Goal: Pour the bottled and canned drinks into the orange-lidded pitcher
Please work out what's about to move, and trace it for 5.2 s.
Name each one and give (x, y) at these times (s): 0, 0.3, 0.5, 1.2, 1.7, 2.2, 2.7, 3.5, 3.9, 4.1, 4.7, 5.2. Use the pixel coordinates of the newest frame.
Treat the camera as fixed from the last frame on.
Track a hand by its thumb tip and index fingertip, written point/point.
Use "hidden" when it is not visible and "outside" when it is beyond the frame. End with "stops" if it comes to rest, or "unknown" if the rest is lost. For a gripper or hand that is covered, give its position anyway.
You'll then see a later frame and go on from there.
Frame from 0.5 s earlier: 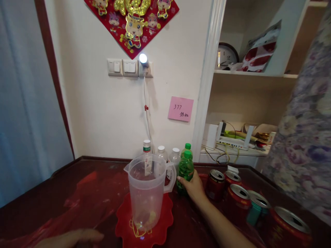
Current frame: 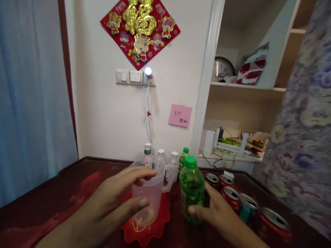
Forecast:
green tea bottle: (192, 193) (196, 243) outside (185, 235) (195, 177) (176, 159) (173, 152) (165, 140) (162, 145) (163, 145) (164, 152) (162, 158)
green bottle cap: (190, 162) (189, 213) (190, 219) (163, 189) (146, 133) (70, 147) (53, 149) (63, 149) (69, 148) (89, 147) (125, 154) (129, 161)
left hand: (146, 198)/(154, 171) (183, 217)/(210, 205) (191, 237)/(192, 216) (183, 198)/(187, 191) (151, 138)/(152, 139) (56, 142)/(70, 143) (35, 141)/(50, 146) (46, 143)/(58, 147) (52, 142)/(68, 143) (85, 144)/(91, 140) (130, 159)/(129, 150) (137, 167)/(135, 156)
right hand: (189, 206)/(185, 181) outside/(172, 218) outside/(178, 213) outside/(175, 203) (196, 196)/(189, 168) (188, 160)/(178, 148) (181, 150)/(171, 144) (172, 143)/(156, 139) (170, 143)/(155, 138) (171, 145)/(158, 138) (178, 155)/(166, 139) (181, 159)/(166, 143)

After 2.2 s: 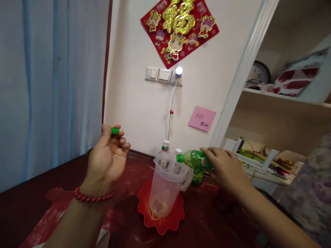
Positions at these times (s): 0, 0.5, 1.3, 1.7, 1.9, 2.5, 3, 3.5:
green tea bottle: (199, 161) (198, 153) (194, 140) (191, 144) (192, 145) (192, 151) (194, 157) (223, 178)
green bottle cap: (114, 131) (102, 130) (108, 131) (112, 132) (128, 134) (159, 146) (164, 153) (193, 167)
left hand: (106, 125)/(117, 128) (93, 122)/(103, 128) (100, 125)/(107, 129) (105, 125)/(114, 128) (130, 131)/(131, 128) (165, 152)/(161, 143) (171, 160)/(167, 150) (197, 170)/(201, 163)
right hand: (210, 163)/(201, 150) (207, 152)/(195, 145) (200, 143)/(184, 137) (198, 143)/(184, 136) (199, 145)/(186, 137) (204, 156)/(195, 138) (210, 161)/(198, 143) (237, 190)/(220, 161)

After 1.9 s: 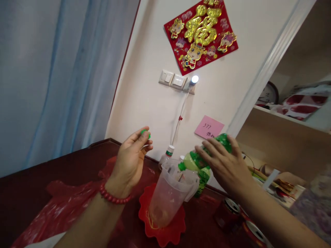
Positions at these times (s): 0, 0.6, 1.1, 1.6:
green tea bottle: (205, 154) (205, 161) (208, 168) (240, 194)
green bottle cap: (145, 134) (176, 152) (181, 160) (213, 178)
left hand: (150, 132)/(148, 129) (181, 158)/(176, 148) (188, 168)/(183, 156) (220, 183)/(225, 177)
right hand: (213, 156)/(199, 145) (217, 168)/(210, 149) (225, 175)/(214, 154) (251, 209)/(237, 176)

